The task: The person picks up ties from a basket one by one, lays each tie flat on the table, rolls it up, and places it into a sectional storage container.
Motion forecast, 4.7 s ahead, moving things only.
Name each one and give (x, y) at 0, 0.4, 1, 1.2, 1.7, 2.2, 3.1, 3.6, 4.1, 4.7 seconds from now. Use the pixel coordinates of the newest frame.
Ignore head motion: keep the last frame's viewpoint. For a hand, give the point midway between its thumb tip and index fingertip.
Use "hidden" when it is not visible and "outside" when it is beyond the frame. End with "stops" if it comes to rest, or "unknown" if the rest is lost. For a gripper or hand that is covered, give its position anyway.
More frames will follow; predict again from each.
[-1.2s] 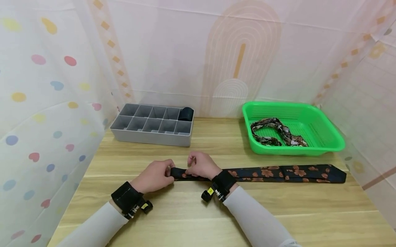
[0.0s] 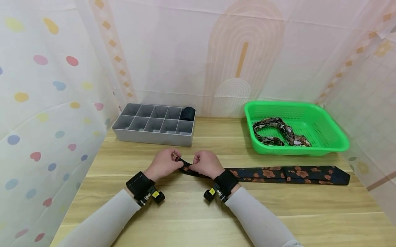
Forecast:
dark tie with orange flowers: (265, 174) (266, 174) (269, 174) (270, 174) (271, 174) (271, 174) (271, 175) (273, 174) stops
left hand: (172, 159) (177, 162) (185, 165) (189, 167) (190, 172) (189, 172) (188, 172) (194, 169) (201, 172) (199, 174)
right hand: (183, 167) (185, 167) (191, 168) (195, 167) (199, 166) (200, 167) (197, 168) (199, 168) (202, 168) (204, 169)

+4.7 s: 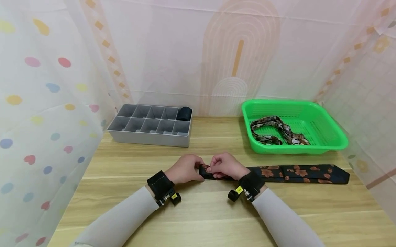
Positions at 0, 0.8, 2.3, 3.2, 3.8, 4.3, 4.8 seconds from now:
right hand: (201, 170) (200, 172) (202, 168) (204, 165) (212, 166) (210, 164) (205, 166)

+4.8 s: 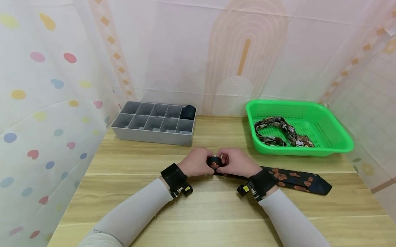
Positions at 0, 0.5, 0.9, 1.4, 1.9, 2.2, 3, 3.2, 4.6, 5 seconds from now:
dark tie with orange flowers: (275, 176) (271, 174) (270, 174) (271, 173) (268, 173) (266, 171) (264, 171) (264, 171) (264, 171) (216, 163)

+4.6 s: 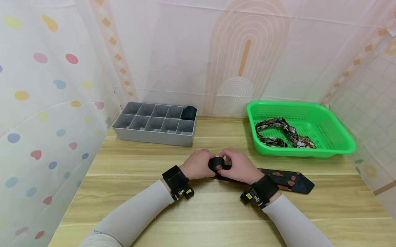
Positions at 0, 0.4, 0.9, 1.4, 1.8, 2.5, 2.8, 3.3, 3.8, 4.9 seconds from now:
dark tie with orange flowers: (265, 172) (216, 163) (219, 164) (218, 165) (218, 164) (218, 165) (216, 164) (215, 160) (219, 164) (217, 164)
left hand: (206, 169) (203, 165) (207, 165) (206, 168) (207, 167) (206, 167) (205, 167) (204, 161) (207, 165) (204, 168)

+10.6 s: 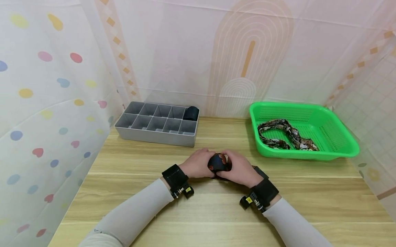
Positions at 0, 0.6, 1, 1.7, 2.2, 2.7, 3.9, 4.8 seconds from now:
left hand: (207, 168) (206, 167) (205, 162) (210, 164) (207, 166) (208, 166) (206, 165) (207, 159)

